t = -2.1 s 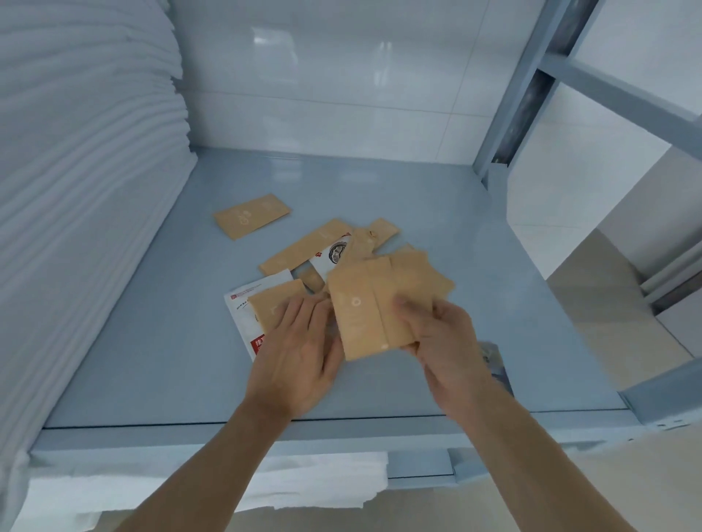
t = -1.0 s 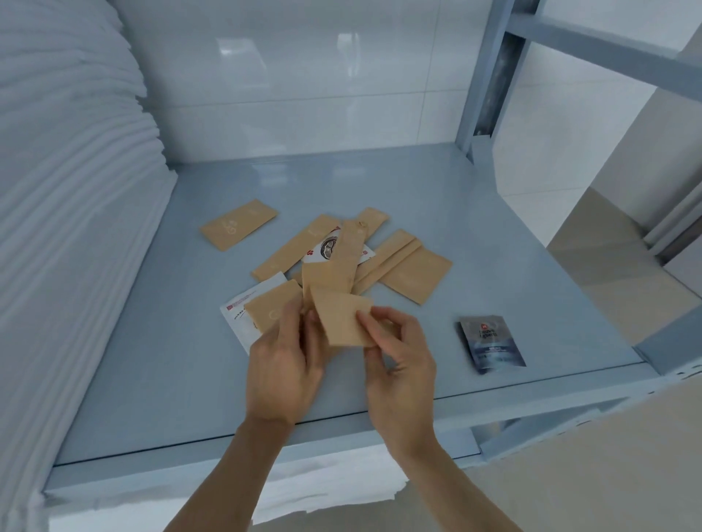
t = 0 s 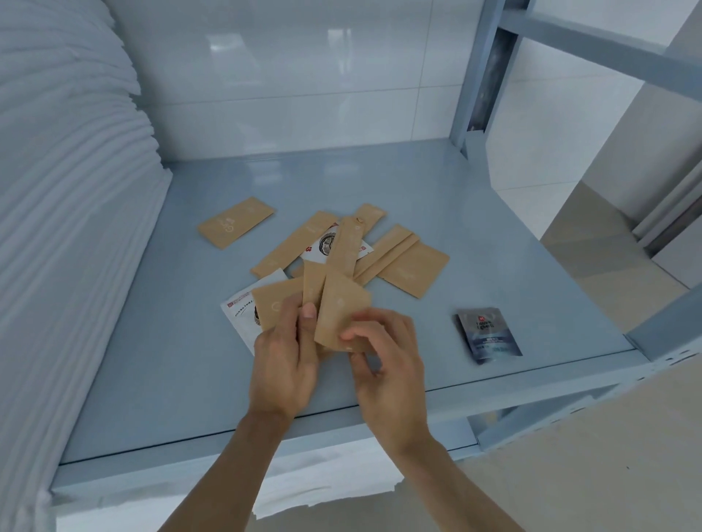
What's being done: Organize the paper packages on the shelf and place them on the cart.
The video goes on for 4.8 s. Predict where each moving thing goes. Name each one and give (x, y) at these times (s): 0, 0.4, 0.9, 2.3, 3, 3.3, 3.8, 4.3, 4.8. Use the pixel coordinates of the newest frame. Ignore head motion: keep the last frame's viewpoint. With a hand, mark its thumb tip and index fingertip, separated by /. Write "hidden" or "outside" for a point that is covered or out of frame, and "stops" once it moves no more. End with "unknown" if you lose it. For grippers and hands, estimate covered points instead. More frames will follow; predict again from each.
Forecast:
stack of small kraft packets: (332, 307) (326, 308) (321, 293) (387, 326) (400, 342) stops
small kraft packet: (416, 269) (416, 269) (376, 278) hidden hidden hidden hidden hidden hidden
kraft packet with white lettering: (275, 302) (275, 302) (275, 302) (275, 302) (261, 292) (232, 280) (222, 288) (200, 292) (193, 294)
white and red coffee sachet: (244, 313) (244, 313) (244, 313) (244, 313) (244, 313) (244, 313) (244, 313) (244, 313) (238, 298)
narrow kraft packets: (346, 247) (346, 247) (346, 247) (346, 247) (346, 247) (324, 242) (288, 252) (288, 239) (278, 254)
left hand: (309, 304)/(319, 303) (314, 308)/(313, 307) (304, 299)/(305, 301) (372, 311)/(372, 336) (342, 318)/(315, 297) (275, 312)/(264, 282) (217, 288)/(220, 267) (198, 303)/(197, 292) (179, 300)/(172, 304)
right hand: (353, 347)/(344, 336) (397, 315)/(387, 277) (402, 282)/(403, 290) (380, 294)/(373, 285) (383, 301)/(376, 283) (327, 294)/(321, 260) (320, 296)/(314, 292) (293, 297)/(281, 276) (247, 312)/(256, 289)

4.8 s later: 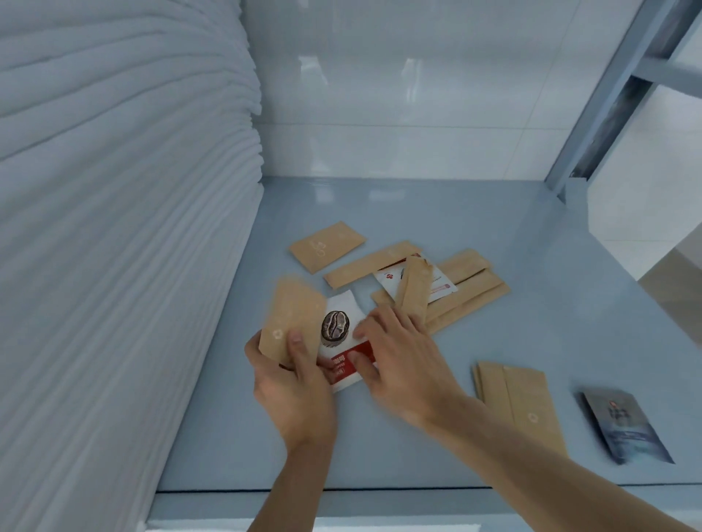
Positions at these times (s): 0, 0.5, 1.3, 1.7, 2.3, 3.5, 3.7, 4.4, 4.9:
kraft packet with white lettering: (292, 321) (301, 307) stops
white and red coffee sachet: (339, 335) (366, 300) (339, 348) (334, 354) hidden hidden hidden hidden hidden
white and red coffee sachet: (414, 280) (414, 280) (412, 278) (463, 238) (355, 375) (401, 414) stops
pair of long kraft toothbrush packets: (461, 292) (461, 292) (461, 292) (461, 292) (461, 292) (449, 280) (441, 279) (424, 289) (464, 283)
narrow kraft packets: (414, 289) (414, 289) (414, 289) (414, 289) (414, 289) (426, 311) (417, 301) (380, 271) (386, 270)
left hand: (286, 330)/(275, 331) (317, 321)/(254, 308) (318, 325)/(312, 329) (313, 327)/(311, 332) (340, 342)/(337, 331) (404, 301)/(414, 284) (411, 301)/(419, 284) (351, 277)/(354, 260) (352, 284)/(357, 269)
right hand: (348, 352)/(355, 326) (377, 307)/(373, 300) (426, 280)/(443, 275) (479, 248)/(487, 246) (383, 364)/(395, 336) (458, 320)/(442, 293) (461, 308)/(432, 288) (448, 291)/(429, 259) (486, 299)/(488, 271)

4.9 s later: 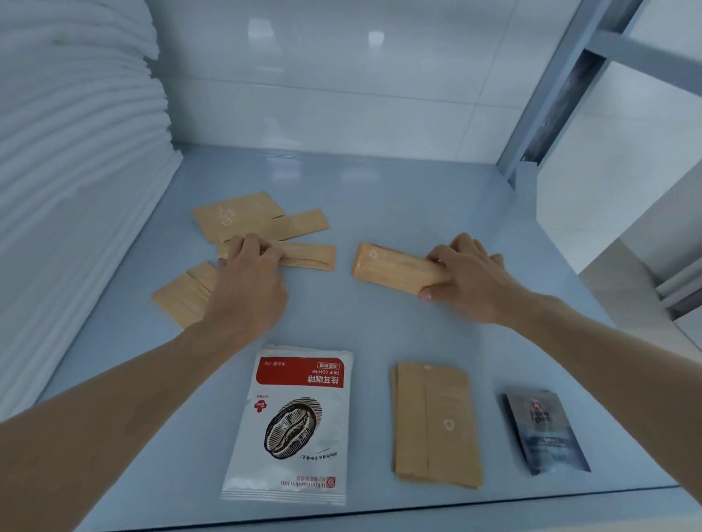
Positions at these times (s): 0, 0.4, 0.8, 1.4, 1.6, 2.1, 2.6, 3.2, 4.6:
kraft packet with white lettering: (186, 296) (186, 296) (186, 296) (186, 296) (186, 296) (186, 296) (187, 297) (277, 233) (301, 259)
pair of long kraft toothbrush packets: (404, 271) (446, 280) (304, 314) (246, 374) (195, 359) (28, 435) (116, 439) (130, 415) (179, 374)
narrow kraft packets: (287, 255) (235, 255) (235, 255) (235, 255) (235, 255) (235, 255) (235, 255) (235, 255) (397, 248)
narrow kraft packet: (287, 227) (287, 227) (287, 227) (287, 227) (287, 227) (287, 227) (287, 227) hidden (374, 260)
left hand: (264, 270)/(275, 253) (364, 237)/(366, 237) (324, 242)/(318, 239) (241, 247)/(279, 270) (202, 254)/(250, 276) (115, 292)/(130, 302) (154, 329)/(156, 338) (176, 337)/(167, 292) (301, 259)/(283, 254)
right hand: (418, 289)/(424, 259) (420, 250)/(406, 266) (361, 281)/(292, 332) (360, 315)/(333, 305) (255, 360)/(243, 351) (131, 398)/(167, 367) (211, 325)/(216, 295) (297, 234)/(302, 244) (384, 252)/(386, 263)

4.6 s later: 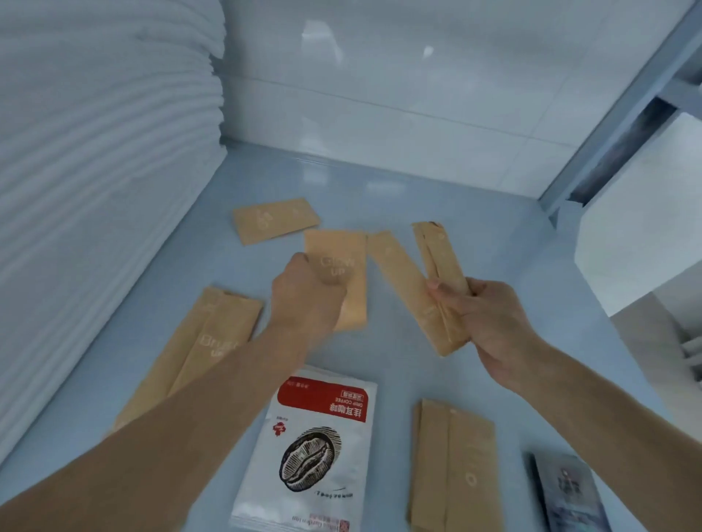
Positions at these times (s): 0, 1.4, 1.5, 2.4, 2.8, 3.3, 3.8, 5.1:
kraft packet with white lettering: (337, 276) (348, 295) (348, 295) (348, 295) (348, 295) (348, 295) (340, 280) (504, 439)
kraft packet with white lettering: (275, 219) (275, 219) (275, 219) (275, 219) (275, 219) (275, 219) (279, 214) (434, 341)
narrow kraft packets: (441, 283) (580, 369) (619, 396) (677, 494) (675, 473) stops
narrow kraft packet: (410, 287) (497, 345) (519, 365) hidden hidden hidden hidden hidden
left hand: (336, 276)/(318, 267) (580, 376)/(577, 350) (610, 386)/(609, 374) (696, 526)/(684, 519) (512, 373)/(538, 369) (319, 265)/(335, 258) (293, 244)/(273, 224) (478, 402)/(473, 374)
right hand: (424, 283)/(423, 294) (612, 416)/(597, 407) (669, 435)/(642, 454) outside (555, 379)/(545, 348) (359, 284)/(363, 248) (329, 286)/(354, 241) (530, 378)/(530, 342)

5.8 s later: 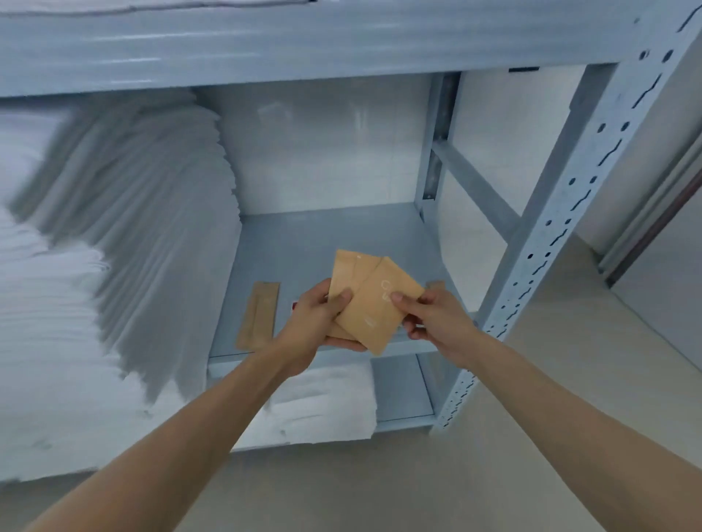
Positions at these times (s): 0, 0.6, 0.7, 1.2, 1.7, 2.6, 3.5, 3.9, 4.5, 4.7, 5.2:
kraft packet with white lettering: (380, 305) (473, 303) (460, 308) (399, 299) (360, 290) (354, 270) stops
kraft packet with white lettering: (351, 283) (384, 322) (384, 314) (354, 305) (341, 292) hidden hidden hidden hidden hidden hidden
left hand: (353, 293)/(360, 290) (378, 324)/(404, 309) (391, 305)/(411, 295) (349, 285)/(331, 243) (350, 292)/(353, 282) (342, 278)/(345, 283) (305, 186)/(330, 194) (305, 226)/(338, 233) (278, 237)/(316, 243) (277, 241)/(312, 245) (250, 292)/(262, 294)
right hand: (390, 296)/(398, 311) (468, 283)/(447, 297) (456, 281)/(432, 295) (403, 264)/(396, 282) (368, 300)/(369, 307) (366, 274)/(366, 281) (417, 193)/(401, 206) (477, 206)/(450, 219) (479, 224)/(449, 239) (473, 227)/(447, 240) (333, 288)/(328, 293)

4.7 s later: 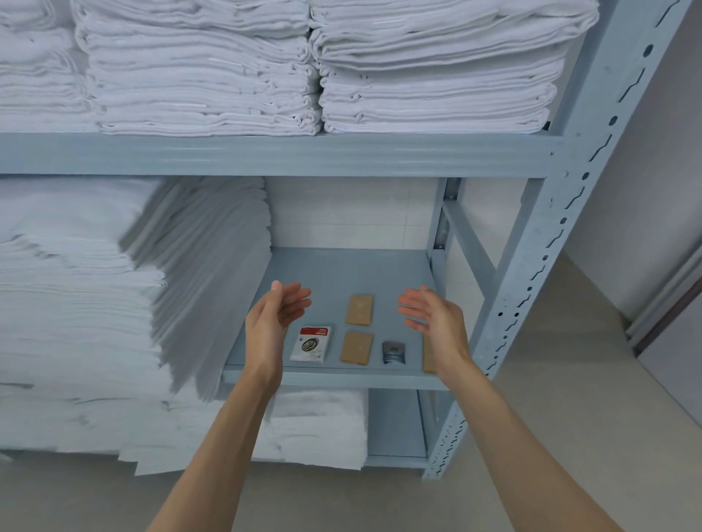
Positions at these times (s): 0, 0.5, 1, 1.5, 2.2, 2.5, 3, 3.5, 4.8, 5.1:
white and red coffee sachet: hidden hidden (305, 340) (308, 344) (354, 329) (459, 352) outside outside outside outside
white and red coffee sachet: (311, 343) (311, 343) (311, 343) (309, 345) (355, 330) (460, 352) outside outside outside outside
pair of long kraft toothbrush packets: (269, 334) (269, 334) (269, 334) (277, 334) (312, 312) (403, 320) (659, 399) outside outside outside
left hand: (276, 283)/(302, 288) (261, 315)/(270, 317) (267, 341)/(259, 328) (273, 352)/(261, 343) (315, 335)/(319, 324) (407, 354)/(412, 331) (672, 464)/(678, 429) outside outside outside
right hand: (421, 288)/(403, 295) (325, 320)/(320, 323) (304, 338)/(318, 337) (306, 350)/(330, 341) (348, 336)/(358, 328) (453, 360)/(467, 351) outside outside outside outside

